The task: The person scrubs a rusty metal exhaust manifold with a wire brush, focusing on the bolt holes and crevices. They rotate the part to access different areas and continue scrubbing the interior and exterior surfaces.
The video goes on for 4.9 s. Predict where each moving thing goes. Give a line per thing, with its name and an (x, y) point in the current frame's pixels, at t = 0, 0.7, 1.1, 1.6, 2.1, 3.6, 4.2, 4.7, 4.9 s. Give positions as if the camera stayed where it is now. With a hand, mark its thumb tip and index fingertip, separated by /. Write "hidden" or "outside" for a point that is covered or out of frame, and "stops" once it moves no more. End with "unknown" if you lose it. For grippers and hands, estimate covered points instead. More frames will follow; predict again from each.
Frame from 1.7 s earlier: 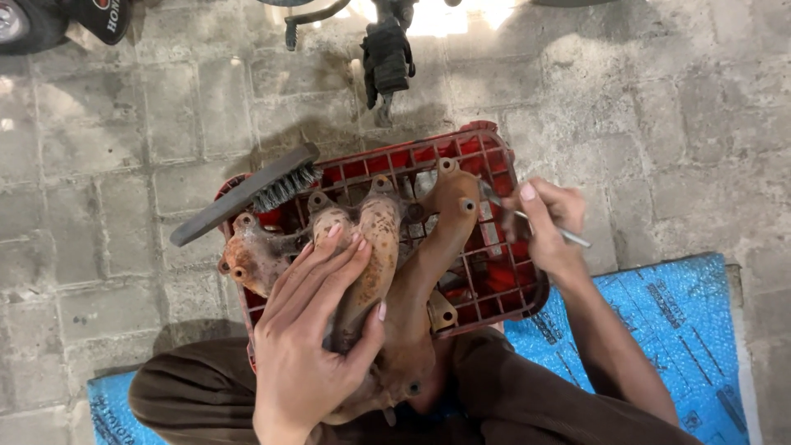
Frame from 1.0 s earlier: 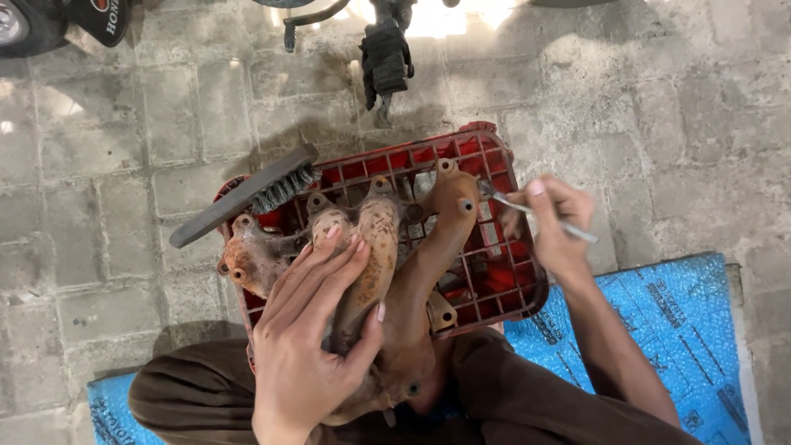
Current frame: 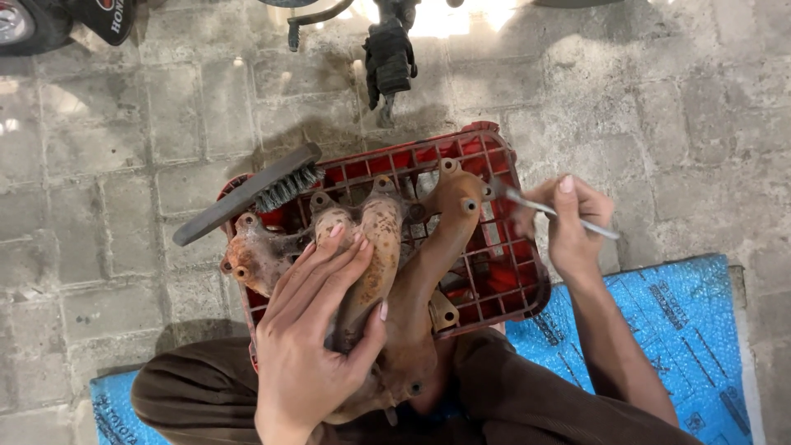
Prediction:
small silver-handled wire brush: (556, 213) (554, 225) (549, 214) (549, 217) (546, 217) (528, 193) (508, 161) (514, 155) (501, 160)
right hand: (563, 182)/(526, 201) (540, 189)/(521, 225) (541, 182)/(519, 197) (538, 184)/(514, 200) (537, 188)/(518, 203) (508, 165)/(495, 193) (475, 138)/(474, 176) (489, 117)/(500, 163) (475, 128)/(490, 168)

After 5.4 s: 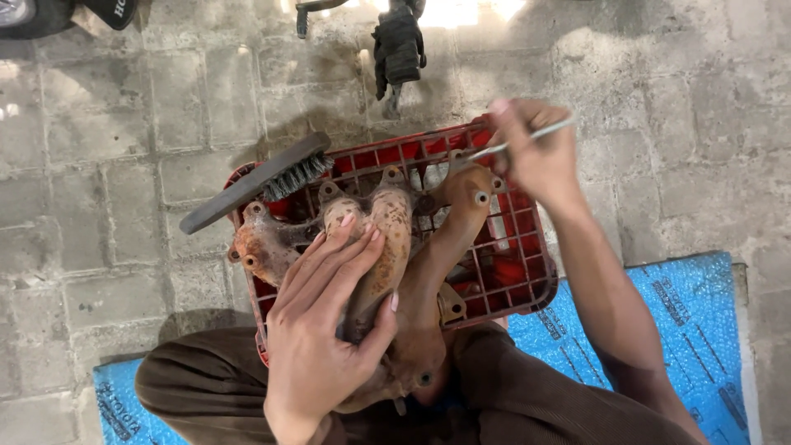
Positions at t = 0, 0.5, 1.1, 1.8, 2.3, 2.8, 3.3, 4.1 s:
rusty exhaust manifold: (397, 274) (397, 274) (397, 274) (376, 282) (377, 293) (365, 306) (393, 371) (381, 235)
small silver-handled wire brush: (515, 142) (539, 149) (527, 194) (480, 236) (451, 253) (450, 261) (511, 292) (519, 231)
left hand: (390, 289)/(385, 236) (388, 290)/(381, 238) (389, 282)/(387, 237) (394, 417)/(382, 360) (396, 359)/(402, 365) (368, 378)/(365, 370) (337, 423)/(312, 336) (376, 109)/(308, 147)
right hand: (495, 103)/(494, 142) (529, 105)/(518, 142) (506, 168)/(502, 158) (457, 283)/(447, 226) (429, 237)/(428, 242) (428, 250)/(424, 246) (463, 344)/(461, 274) (477, 216)/(470, 217)

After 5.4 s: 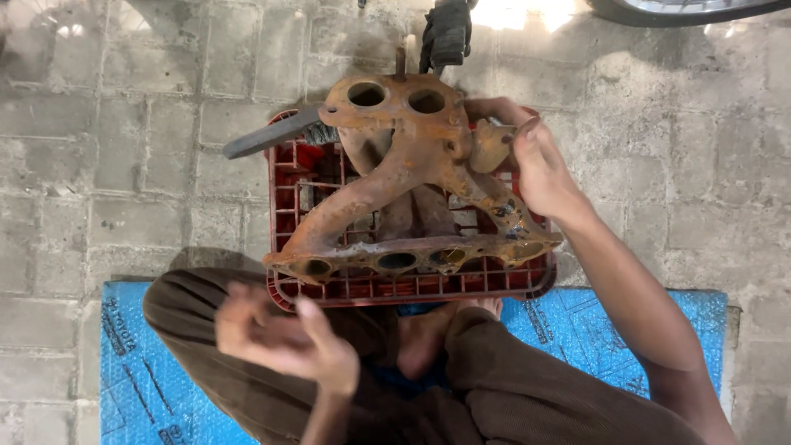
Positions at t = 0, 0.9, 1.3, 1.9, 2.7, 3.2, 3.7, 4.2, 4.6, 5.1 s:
rusty exhaust manifold: (408, 185) (408, 185) (425, 188) (462, 191) (452, 200) (442, 196) stops
small silver-handled wire brush: hidden hidden hidden hidden (619, 264) (638, 234) (702, 238) (604, 252) (618, 268) (591, 278)
left hand: (298, 304)/(246, 298) (365, 272)/(365, 285) (384, 212)/(359, 224) (415, 166)/(360, 177) (418, 187)/(373, 195) (410, 203)/(382, 210) (412, 227)/(363, 184) (416, 229)/(362, 192) (417, 230)/(357, 192) (414, 230)/(353, 195)
right hand: (522, 134)/(456, 117) (454, 148)/(443, 148) (473, 198)/(485, 169) (481, 250)/(494, 252) (603, 236)/(575, 233) (596, 213)/(589, 216) (733, 234)/(696, 225) (563, 238)/(566, 226) (562, 252)/(563, 240) (568, 263)/(557, 260)

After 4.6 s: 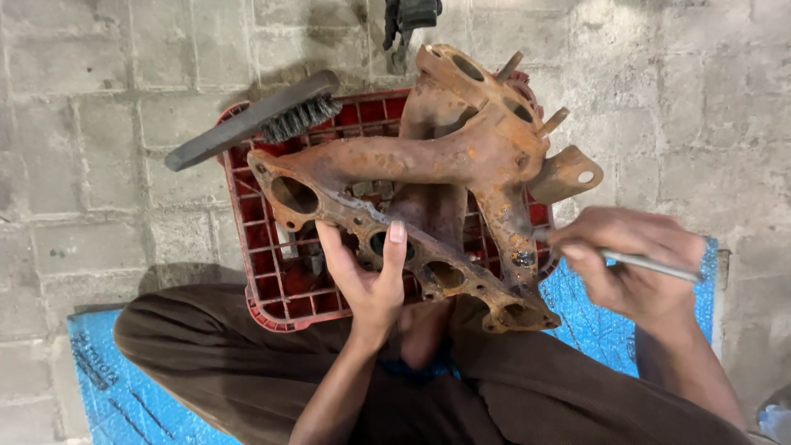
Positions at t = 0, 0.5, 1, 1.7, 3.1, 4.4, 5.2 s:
rusty exhaust manifold: (424, 189) (424, 192) (425, 192) (423, 195) (425, 189) (451, 170) (447, 185)
small silver-handled wire brush: (618, 257) (588, 265) (589, 250) (594, 226) (611, 240) (584, 273) (686, 268)
left hand: (397, 230)/(326, 196) (393, 232)/(321, 200) (398, 233)/(320, 201) (393, 240)/(314, 220) (394, 240)/(318, 220) (385, 113)/(379, 124) (383, 333)/(336, 269)
right hand: (556, 244)/(556, 229) (563, 254)/(549, 246) (584, 224)/(556, 241) (597, 201)/(568, 223) (602, 205)/(573, 227) (565, 273)/(557, 262) (694, 244)/(708, 240)

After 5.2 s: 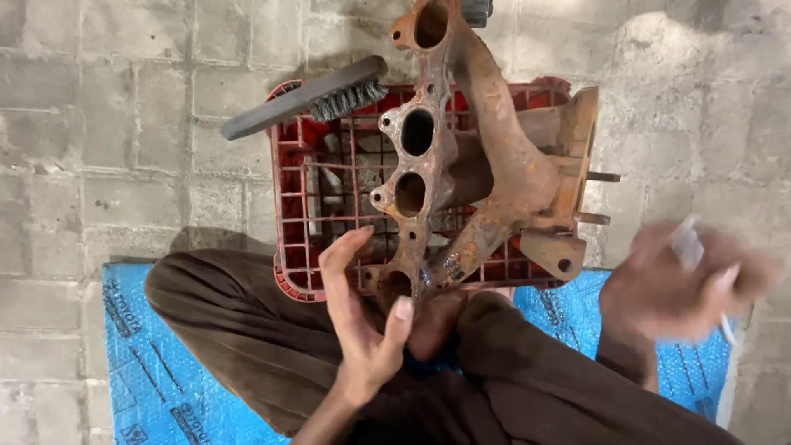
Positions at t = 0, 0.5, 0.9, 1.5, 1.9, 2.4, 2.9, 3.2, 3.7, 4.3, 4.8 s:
rusty exhaust manifold: (482, 167) (473, 155) (471, 162) (476, 168) (477, 149) (485, 148) (486, 156) (491, 133) (491, 119) (492, 127) (494, 129)
small silver-handled wire brush: (709, 284) (638, 151) (631, 141) (533, 361) (597, 324) (639, 209) (655, 175) (666, 152) (682, 119) (530, 302) (512, 309)
left hand: (402, 299)/(364, 236) (398, 252)/(372, 203) (376, 251)/(365, 192) (435, 298)/(428, 234) (463, 278)/(445, 244) (470, 282)/(448, 244) (464, 289)/(453, 243) (462, 283)/(454, 232) (461, 257)/(446, 212) (462, 273)/(449, 212) (460, 265)/(450, 212)
right hand: (720, 262)/(736, 259) (634, 143)/(618, 104) (617, 132)/(618, 92) (505, 349)/(506, 334) (573, 307)/(569, 298) (650, 161)/(622, 157) (645, 80)/(621, 95) (627, 83)/(601, 75) (670, 70)/(632, 44) (510, 283)/(516, 285) (503, 300)/(508, 295)

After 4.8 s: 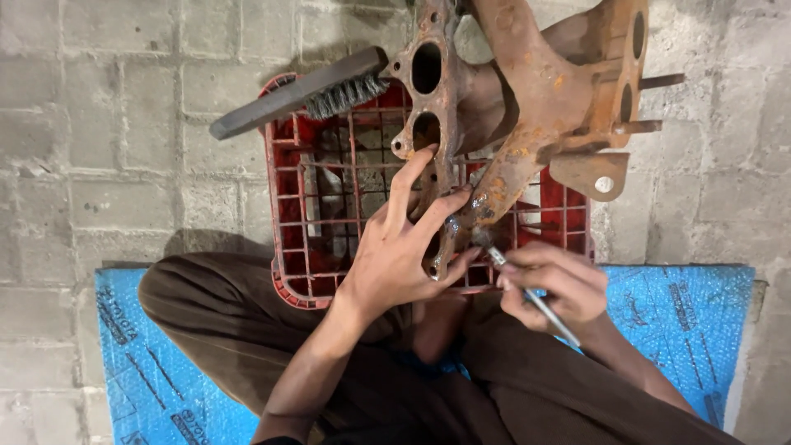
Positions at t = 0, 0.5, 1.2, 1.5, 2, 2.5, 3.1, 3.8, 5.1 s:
small silver-handled wire brush: (526, 289) (542, 279) (556, 267) (559, 264) (563, 262) (548, 265) (504, 282) (508, 283) (508, 267)
left hand: (475, 246)/(466, 192) (476, 247)/(467, 191) (476, 247)/(468, 189) (477, 247)/(468, 187) (482, 245)/(444, 149) (483, 248)/(433, 147) (480, 251)/(434, 148) (479, 250)/(437, 151) (454, 295)/(416, 164)
right hand: (517, 281)/(522, 276) (520, 265)/(528, 264) (517, 279)/(521, 274) (519, 262)/(527, 264) (517, 269)/(520, 270) (504, 269)/(514, 265) (481, 280)/(495, 271) (487, 270)/(494, 271) (488, 254)/(496, 255)

